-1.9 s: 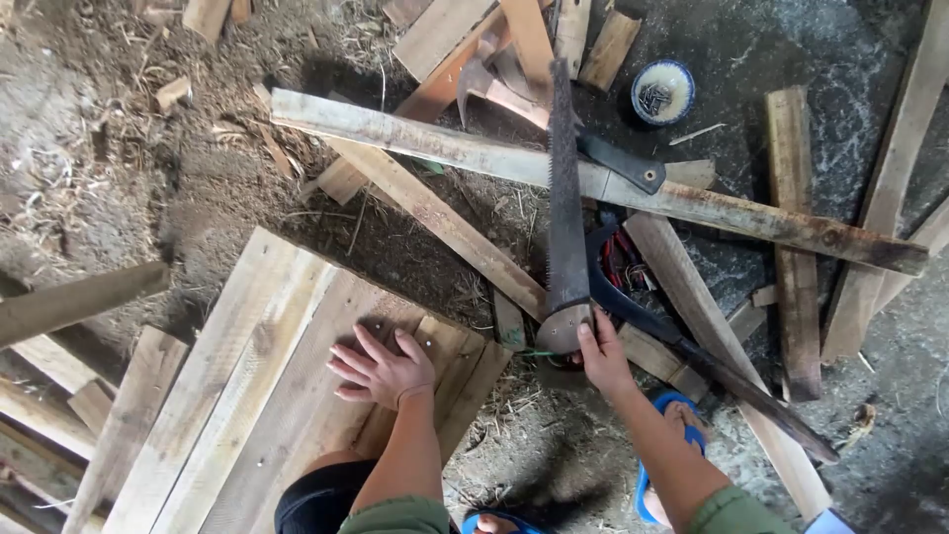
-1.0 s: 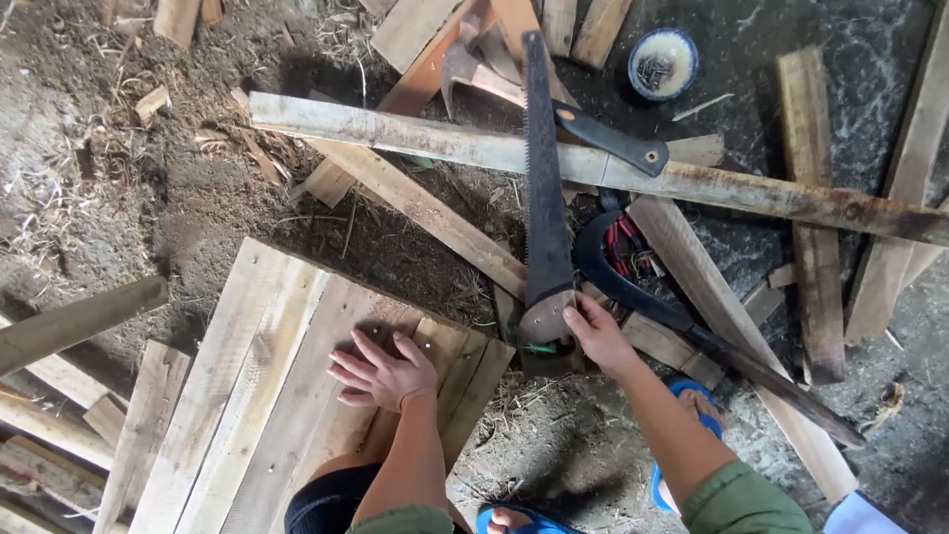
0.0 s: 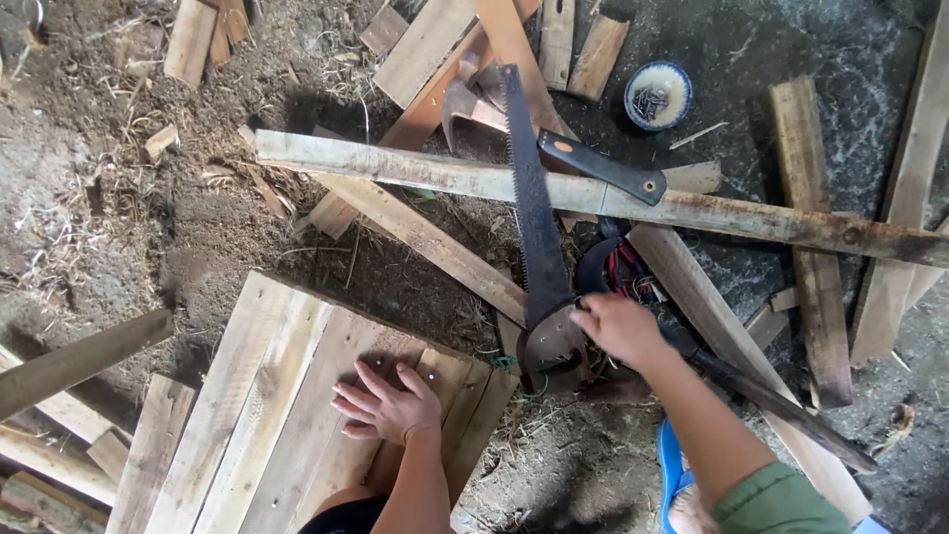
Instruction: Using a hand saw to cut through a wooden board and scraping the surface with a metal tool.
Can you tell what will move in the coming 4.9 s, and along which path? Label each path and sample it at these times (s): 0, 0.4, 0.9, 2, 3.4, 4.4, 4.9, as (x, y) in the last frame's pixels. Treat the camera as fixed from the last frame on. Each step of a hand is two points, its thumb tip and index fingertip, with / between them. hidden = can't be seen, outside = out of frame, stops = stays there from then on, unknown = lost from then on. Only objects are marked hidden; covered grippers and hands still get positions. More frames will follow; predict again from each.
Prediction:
claw hammer with black grip: (544, 141) (544, 141) (544, 141) (577, 110) (589, 151) stops
right hand: (577, 316)/(591, 314) (598, 178)/(610, 144) (538, 155)/(530, 148) (611, 156)/(635, 143) (565, 360)/(598, 338) (536, 344)/(547, 327) (424, 342)/(452, 361)

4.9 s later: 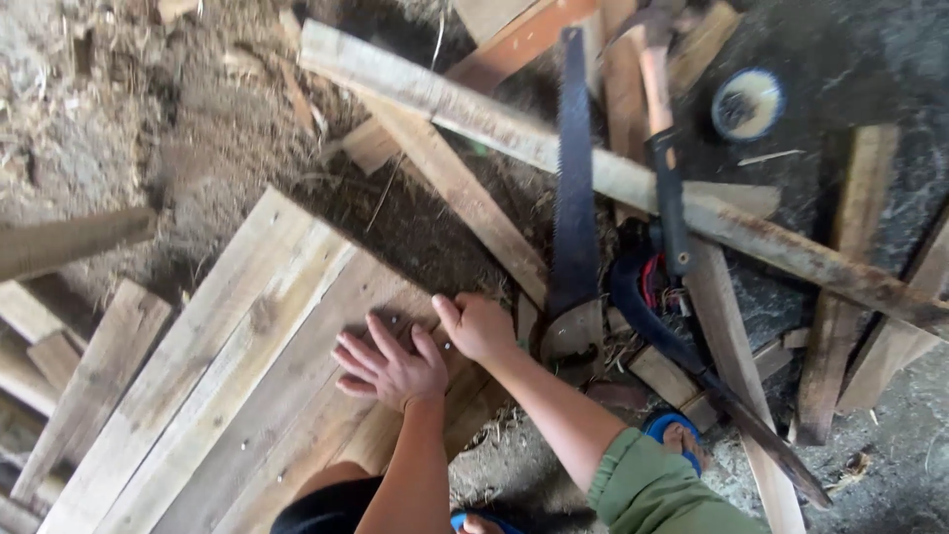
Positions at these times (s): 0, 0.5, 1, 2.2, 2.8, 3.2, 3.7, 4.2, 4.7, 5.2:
hand saw with wooden handle: (574, 215) (574, 215) (574, 215) (574, 215) (574, 215) (574, 215) (592, 215) (595, 227) (614, 263) (497, 362)
left hand: (415, 326)/(367, 315) (422, 323)/(374, 314) (427, 322)/(378, 313) (436, 321)/(381, 309) (427, 321)/(373, 307) (427, 324)/(375, 311) (424, 320)/(375, 309) (426, 321)/(375, 310) (428, 324)/(378, 313) (427, 328)/(389, 309)
right hand: (437, 301)/(458, 325) (447, 288)/(465, 318) (445, 292)/(465, 312) (451, 277)/(465, 305) (442, 280)/(458, 305) (465, 294)/(472, 296) (596, 317)/(629, 302) (593, 335)/(622, 325) (653, 373)/(671, 337) (618, 492)/(595, 439)

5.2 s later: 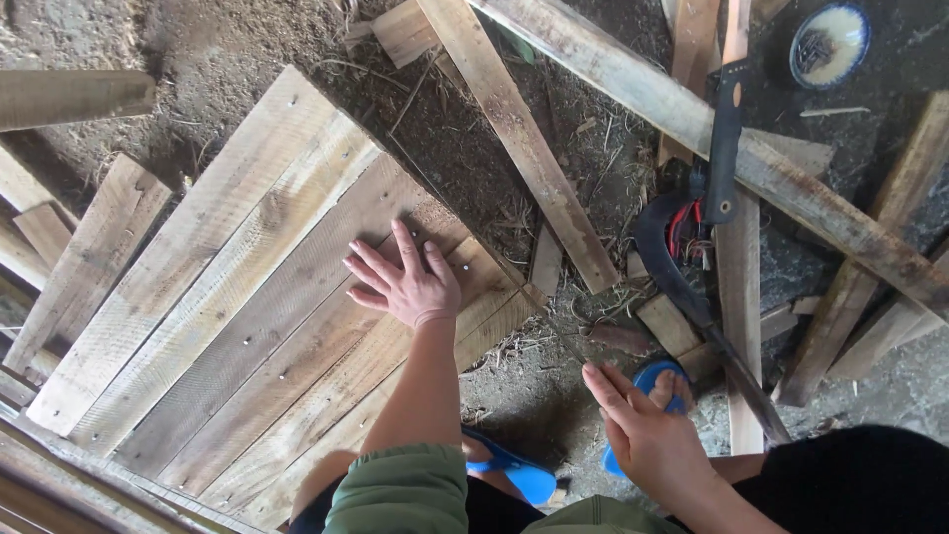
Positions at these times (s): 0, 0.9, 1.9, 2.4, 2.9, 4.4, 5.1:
hand saw with wooden handle: (512, 282) (521, 252) (514, 241) (556, 295) (507, 256) (509, 257) (513, 266)
right hand: (608, 417)/(594, 368) (606, 400)/(587, 346) (599, 378)/(564, 322) (648, 435)/(612, 380) (609, 404)/(579, 352) (604, 409)/(583, 359) (623, 424)/(581, 361)

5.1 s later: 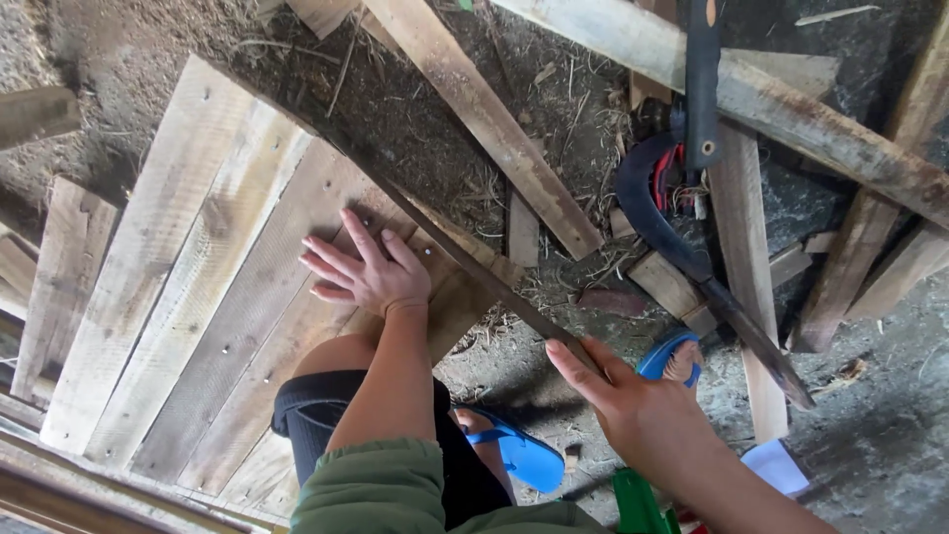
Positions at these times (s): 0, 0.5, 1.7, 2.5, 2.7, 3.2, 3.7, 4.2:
hand saw with wooden handle: (463, 260) (460, 243) (478, 248) (475, 256) (441, 232) (474, 258) (466, 249) (476, 249)
right hand: (608, 401)/(560, 342) (599, 377)/(559, 329) (600, 390)/(576, 338) (610, 389)/(567, 339) (570, 365)/(529, 309) (617, 384)/(572, 333) (618, 381)/(567, 331) (630, 377)/(573, 326)

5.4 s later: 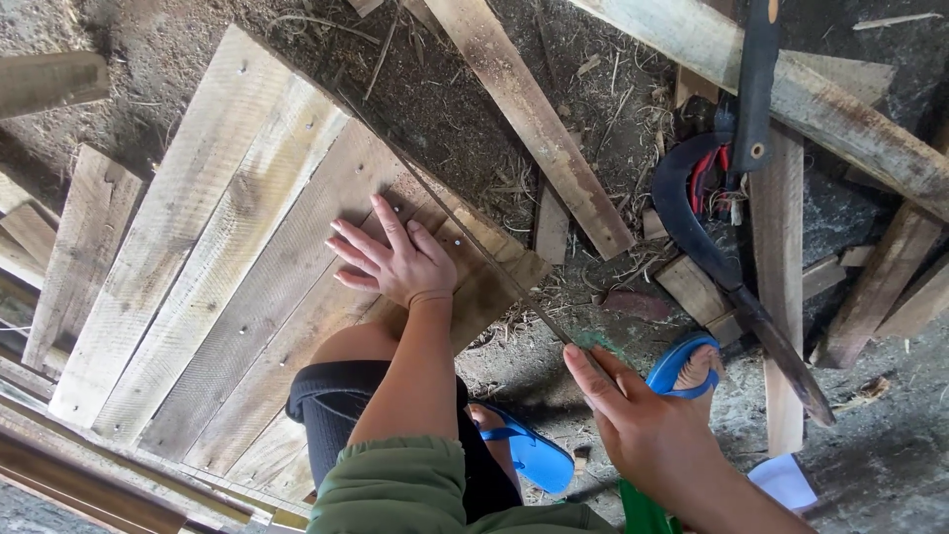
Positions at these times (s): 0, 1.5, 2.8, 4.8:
hand saw with wooden handle: (482, 252) (555, 242) outside outside
left hand: (414, 227)/(376, 196) (415, 234)/(377, 202) (416, 237)/(374, 210) outside
right hand: (600, 407)/(576, 350) (646, 391)/(634, 342) (775, 296)/(774, 244) outside/(670, 515)

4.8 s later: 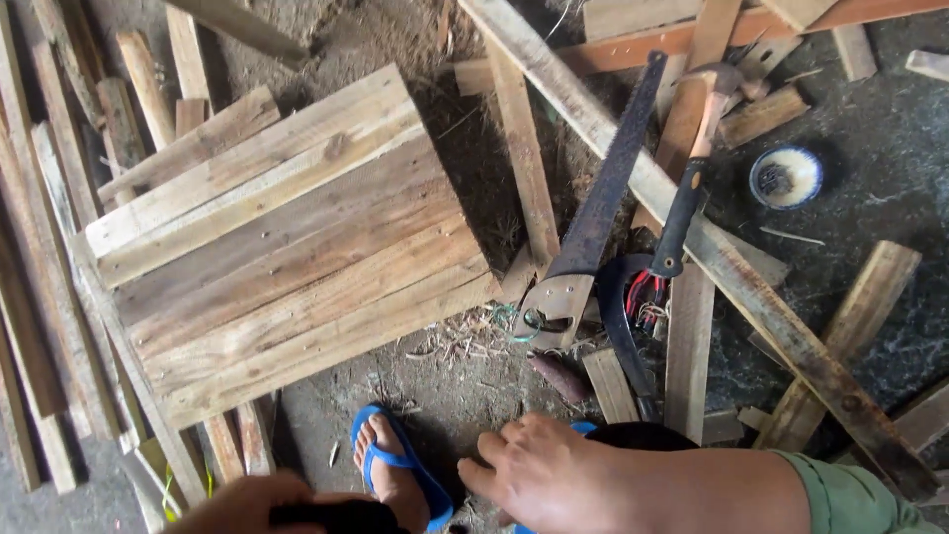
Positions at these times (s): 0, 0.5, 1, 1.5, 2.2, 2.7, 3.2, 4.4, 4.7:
left hand: (309, 523)/(300, 508) (336, 497)/(294, 495) (332, 480)/(289, 501) (334, 474)/(293, 506) (350, 473)/(310, 479) (339, 467)/(307, 467) (133, 411)/(147, 413) (145, 357)/(167, 372) (140, 351)/(170, 363)
right hand: (504, 500)/(479, 457) (506, 508)/(476, 449) (508, 498)/(482, 453) (510, 506)/(492, 454) (503, 495)/(492, 459) (487, 510)/(484, 462) (519, 411)/(489, 371) (480, 214)/(493, 228) (484, 206)/(491, 240)

